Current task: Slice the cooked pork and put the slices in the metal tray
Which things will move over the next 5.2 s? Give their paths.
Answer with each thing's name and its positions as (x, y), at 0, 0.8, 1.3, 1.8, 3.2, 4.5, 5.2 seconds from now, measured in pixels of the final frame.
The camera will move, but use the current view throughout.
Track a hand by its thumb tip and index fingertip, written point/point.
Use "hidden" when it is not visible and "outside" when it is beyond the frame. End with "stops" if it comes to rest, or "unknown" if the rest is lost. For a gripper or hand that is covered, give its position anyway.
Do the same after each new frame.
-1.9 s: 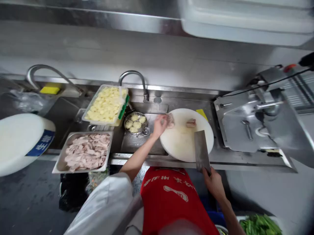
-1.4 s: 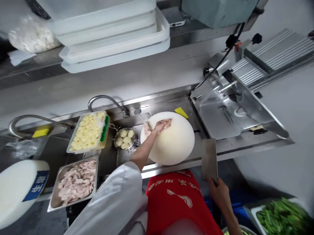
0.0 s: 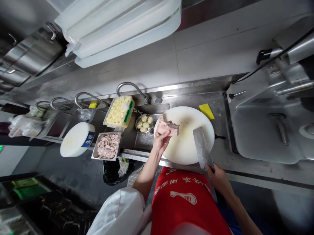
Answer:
steel cleaver: (202, 148) (196, 142) (190, 143) (189, 142) (190, 151) (180, 135) (178, 136)
cooked pork chunk with dark edge: (169, 129) (177, 135) (179, 138) (182, 143) (179, 143) (181, 142) (182, 142)
left hand: (170, 131)/(167, 121) (178, 136)/(176, 133) (180, 141)/(179, 135) (182, 147)/(183, 146) stops
right hand: (207, 165)/(207, 170) (205, 158)/(205, 161) (203, 158)/(201, 157) (203, 162)/(199, 155) (205, 171)/(200, 167) (193, 154)/(190, 149) (192, 155)/(189, 153)

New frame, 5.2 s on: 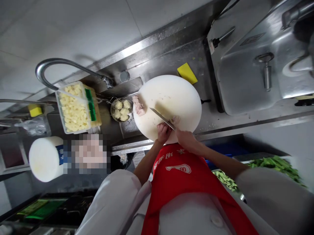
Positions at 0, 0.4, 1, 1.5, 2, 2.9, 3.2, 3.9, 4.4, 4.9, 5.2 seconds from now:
steel cleaver: (163, 119) (173, 129) (162, 116) (171, 129) (163, 119) (165, 120) (168, 126) (165, 126) (172, 132) (164, 126) (168, 129)
right hand: (184, 136)/(180, 133) (193, 148)/(189, 145) (180, 133)/(176, 130) (196, 153)/(191, 151) (182, 137)/(179, 133) (184, 141)/(180, 137) (189, 151)/(186, 147) (186, 148)/(183, 145) (189, 152)/(185, 149) (184, 149)/(181, 144) (186, 153)/(183, 149)

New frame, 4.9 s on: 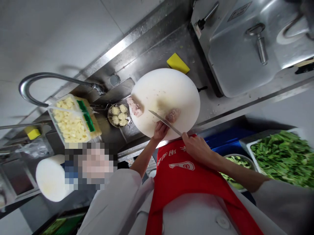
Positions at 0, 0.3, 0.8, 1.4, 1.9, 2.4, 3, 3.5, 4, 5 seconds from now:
steel cleaver: (165, 122) (169, 124) (170, 124) (168, 125) (159, 115) (165, 123) (171, 128) (163, 114) (166, 117) (160, 120)
left hand: (168, 127)/(169, 124) (168, 126)/(168, 125) (168, 127)/(169, 124) (168, 127)/(167, 126) (167, 127)/(167, 125) (167, 128)/(167, 126) (167, 127)/(166, 125) (167, 127)/(161, 122) (166, 132)/(166, 127) (164, 127)/(165, 125)
right hand: (189, 141)/(185, 137) (193, 144)/(189, 141) (190, 142)/(186, 140) (189, 143)/(185, 142) (179, 132)/(175, 130) (184, 141)/(181, 138) (192, 146)/(187, 143) (178, 128)/(178, 126) (182, 132)/(181, 130) (180, 137)/(177, 134)

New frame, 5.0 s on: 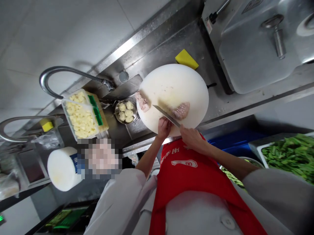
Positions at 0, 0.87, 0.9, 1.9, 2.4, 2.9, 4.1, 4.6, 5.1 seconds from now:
steel cleaver: (167, 116) (164, 110) (165, 112) (167, 117) (176, 125) (163, 114) (171, 120) (170, 128) (164, 122)
left hand: (170, 123)/(171, 121) (169, 123)/(171, 121) (169, 123)/(171, 121) (170, 123)/(171, 122) (170, 123)/(172, 121) (171, 123)/(164, 118) (169, 130)/(169, 126) (168, 127)/(169, 125) (168, 127)/(169, 124)
right hand: (187, 133)/(184, 131) (184, 128)/(181, 125) (186, 130)/(182, 127) (188, 133)/(185, 130) (197, 141)/(193, 139) (180, 127)/(181, 126) (189, 134)/(189, 132) (192, 145)/(188, 142) (185, 138)/(182, 134)

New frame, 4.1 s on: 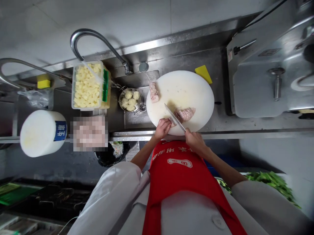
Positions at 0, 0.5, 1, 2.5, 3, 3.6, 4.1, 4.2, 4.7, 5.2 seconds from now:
steel cleaver: (175, 117) (172, 123) (168, 117) (170, 118) (171, 118) (169, 114) (166, 114) (166, 113) (169, 119) (201, 108)
left hand: (170, 126)/(171, 122) (170, 123)/(171, 122) (170, 123)/(172, 121) (171, 124)/(173, 122) (171, 124)/(173, 122) (171, 126)/(172, 123) (171, 126)/(173, 125) (170, 126)/(172, 124) (170, 125)/(171, 125) (176, 121)/(170, 111)
right hand: (187, 134)/(187, 133) (187, 144)/(184, 141) (183, 137)/(181, 133) (184, 135)/(183, 134) (183, 135)/(184, 136) (179, 130)/(181, 130) (177, 130)/(179, 129) (176, 128)/(177, 127) (179, 133)/(180, 133) (203, 126)/(208, 131)

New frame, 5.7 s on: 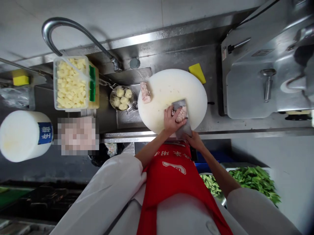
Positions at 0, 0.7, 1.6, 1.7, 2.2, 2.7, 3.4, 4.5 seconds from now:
steel cleaver: (182, 119) (116, 129) (102, 130) (117, 129) (167, 131) (196, 120) (185, 110) (183, 109)
cooked pork chunk with dark edge: (180, 114) (108, 125) (58, 142) (54, 142) hidden hidden hidden hidden
pale oblong cooked pork chunk: (146, 92) (146, 92) (146, 92) (146, 92) (146, 92) (146, 94) (171, 112) (173, 117)
left hand: (186, 120)/(181, 109) (111, 130)/(99, 125) (63, 137)/(62, 133) (54, 140)/(55, 136) (118, 105)/(119, 101) (149, 93)/(147, 88) (174, 116)/(173, 106) (174, 123)/(171, 114)
right hand: (184, 134)/(187, 139) (125, 144)/(130, 144) (111, 142)/(115, 143) (123, 144)/(130, 145) (164, 149)/(169, 151) (200, 139)/(201, 143) (199, 125)/(197, 126) (197, 123)/(197, 125)

